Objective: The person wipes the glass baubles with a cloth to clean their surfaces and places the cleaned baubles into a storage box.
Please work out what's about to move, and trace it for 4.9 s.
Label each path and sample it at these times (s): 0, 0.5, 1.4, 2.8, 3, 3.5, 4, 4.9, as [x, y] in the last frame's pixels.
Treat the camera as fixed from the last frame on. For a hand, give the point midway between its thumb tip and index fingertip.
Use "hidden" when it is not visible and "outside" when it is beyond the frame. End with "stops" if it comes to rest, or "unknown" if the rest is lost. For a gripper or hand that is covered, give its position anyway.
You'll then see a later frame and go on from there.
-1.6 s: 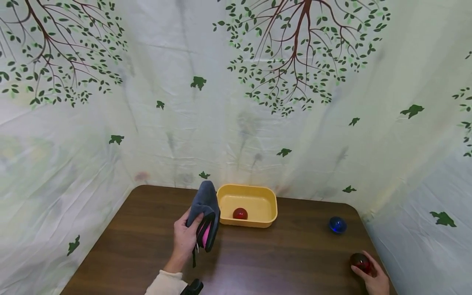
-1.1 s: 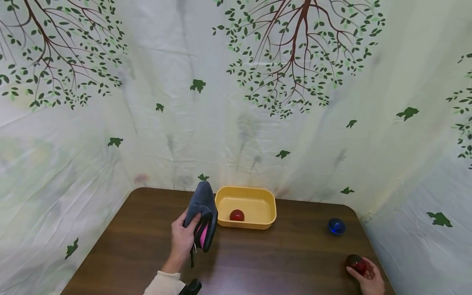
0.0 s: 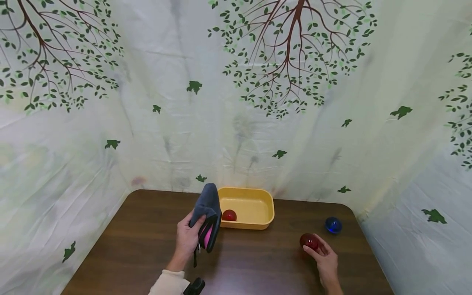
grey-blue cleaning cloth with pink patch: [208, 215] [212, 213] [218, 211] [221, 211] [223, 211] [221, 211] [225, 214] [225, 215]
dark red glass bauble: [309, 243] [275, 224] [236, 207] [232, 205] [232, 206] stops
left hand: [199, 211] [203, 210] [209, 208] [216, 206] [216, 206] [213, 205] [218, 210] [219, 212]
right hand: [302, 239] [270, 222] [230, 205] [225, 203] [224, 202] [222, 210] [225, 205] [226, 209]

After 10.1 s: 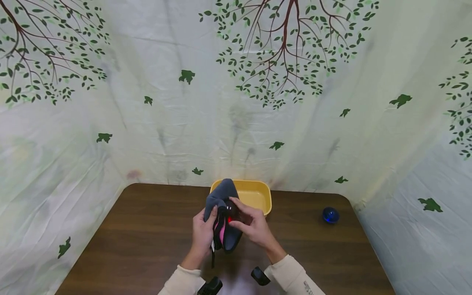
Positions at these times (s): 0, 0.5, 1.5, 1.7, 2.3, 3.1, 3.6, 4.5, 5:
left hand: [214, 206] [219, 207] [220, 206] [217, 208] [221, 207] [220, 208] [217, 209] [217, 208] [224, 209]

